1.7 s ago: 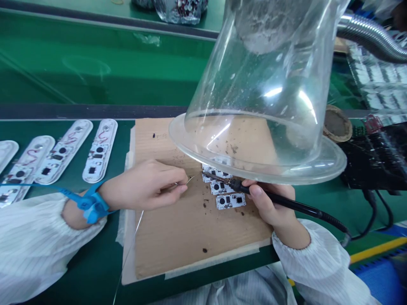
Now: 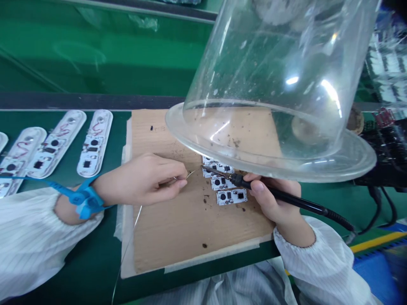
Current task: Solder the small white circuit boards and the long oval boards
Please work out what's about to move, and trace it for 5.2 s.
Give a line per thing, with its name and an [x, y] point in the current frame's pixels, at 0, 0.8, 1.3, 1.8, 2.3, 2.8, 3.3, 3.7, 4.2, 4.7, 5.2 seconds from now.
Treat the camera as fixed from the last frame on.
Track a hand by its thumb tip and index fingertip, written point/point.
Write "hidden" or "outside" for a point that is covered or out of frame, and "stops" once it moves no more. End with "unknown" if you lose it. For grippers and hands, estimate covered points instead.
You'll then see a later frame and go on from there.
black soldering iron: [272, 191] [273, 191] [306, 189] [300, 194] [281, 195] [277, 196] [280, 194] [278, 195] [346, 187] [386, 172] [301, 148]
thin solder wire: [162, 184] [162, 184] [163, 183] [166, 186] [163, 185] [164, 185] [163, 185] [163, 185] [162, 182] [162, 175] [161, 173]
left hand: [182, 179]/[174, 189] [181, 180]/[175, 188] [181, 178]/[172, 188] [186, 182]/[178, 192] [182, 181]/[172, 191] [184, 181]/[171, 191] [185, 181]/[168, 191] [186, 181]/[169, 191] [177, 180]/[173, 184] [178, 168]/[183, 167] [185, 160]/[188, 167]
right hand: [249, 182]/[242, 177] [248, 183]/[244, 176] [286, 172]/[278, 181] [280, 176]/[272, 182] [258, 184]/[255, 183] [255, 185]/[251, 187] [259, 182]/[252, 185] [255, 185]/[251, 187] [339, 166]/[322, 167] [400, 157]/[379, 150] [277, 136]/[277, 147]

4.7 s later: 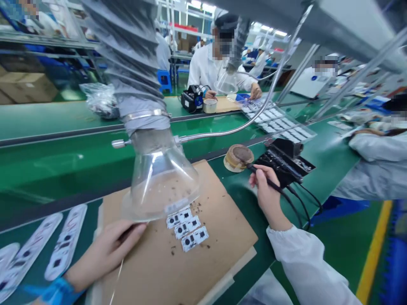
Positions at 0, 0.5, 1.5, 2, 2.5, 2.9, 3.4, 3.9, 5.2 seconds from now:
black soldering iron: [264, 178] [216, 181] [210, 200] [207, 200] [211, 200] [210, 199] [209, 197] [212, 207] [209, 205]
left hand: [142, 229]/[147, 226] [144, 220]/[148, 225] [146, 226]/[146, 235] [146, 224]/[146, 235] [148, 224]/[150, 231] unknown
right hand: [260, 169]/[257, 167] [202, 180]/[206, 185] [191, 202]/[196, 203] [191, 203]/[190, 207] [192, 204]/[191, 207] [193, 202]/[193, 205] [196, 197]/[195, 199] [198, 207]/[194, 208] [195, 208]/[194, 210]

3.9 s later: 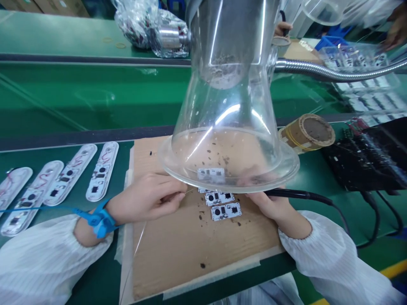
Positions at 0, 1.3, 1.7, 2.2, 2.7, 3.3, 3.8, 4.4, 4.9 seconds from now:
black soldering iron: [266, 191] [263, 188] [267, 190] [287, 186] [292, 193] [300, 201] [265, 206] stops
thin solder wire: [158, 201] [159, 201] [159, 197] [148, 178] [152, 187] [157, 201] stops
left hand: [182, 192]/[173, 202] [183, 193]/[177, 202] [181, 190]/[182, 195] [157, 165]/[158, 167] [102, 174]/[101, 173] [182, 190]/[178, 196] stops
right hand: [244, 185]/[237, 184] [243, 185]/[237, 187] [242, 185]/[235, 185] [258, 173]/[252, 173] unknown

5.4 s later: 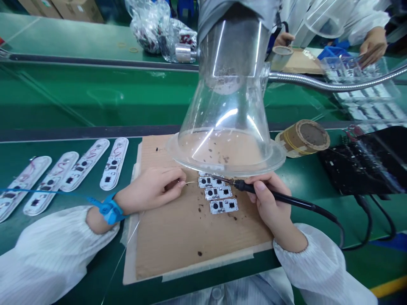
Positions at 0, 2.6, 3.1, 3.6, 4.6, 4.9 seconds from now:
thin solder wire: [160, 191] [157, 216] [161, 208] [165, 208] [166, 204] [166, 204]
small white circuit board: [212, 171] [212, 171] [206, 175] [205, 166] [206, 164] [207, 163]
small white circuit board: [212, 182] [212, 182] [212, 182] [208, 183] [211, 169] [211, 165]
left hand: [181, 183]/[179, 189] [211, 171]/[210, 165] [211, 182]/[205, 174] [210, 169]/[207, 161] [208, 175]/[206, 168] [209, 164]/[207, 162]

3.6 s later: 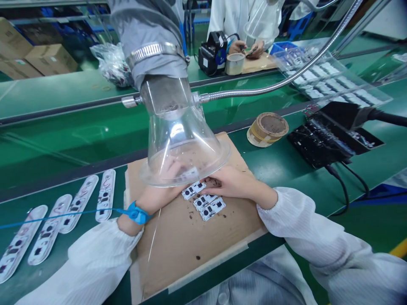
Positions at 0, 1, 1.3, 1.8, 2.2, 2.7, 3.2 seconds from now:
small white circuit board: [194, 189] [193, 176] [193, 172] [194, 175] [194, 175] hidden hidden
small white circuit board: [205, 200] [205, 200] [207, 199] [203, 190] [211, 178] hidden hidden
right hand: [200, 193]/[201, 185] [202, 179]/[202, 172] [208, 205]/[210, 193] [206, 191]/[209, 192] [204, 181]/[203, 184] [205, 184]/[203, 188] [203, 184]/[202, 187]

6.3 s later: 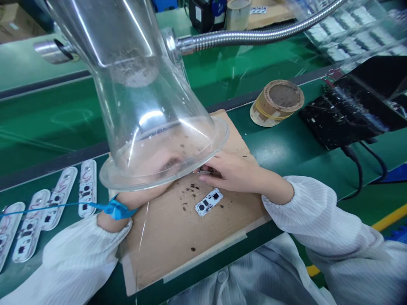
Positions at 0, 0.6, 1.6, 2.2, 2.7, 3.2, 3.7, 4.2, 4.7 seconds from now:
small white circuit board: [205, 171] [205, 172] [204, 172] [204, 172] [204, 173] [201, 171] [201, 171] [196, 176] [194, 186]
right hand: [200, 177]/[196, 176] [201, 177]/[195, 176] [200, 178]/[196, 177] [200, 178]/[196, 176] [200, 178]/[195, 177] [208, 158]/[205, 159] [208, 154]/[210, 157] [203, 181]/[203, 185] [206, 179]/[204, 183]

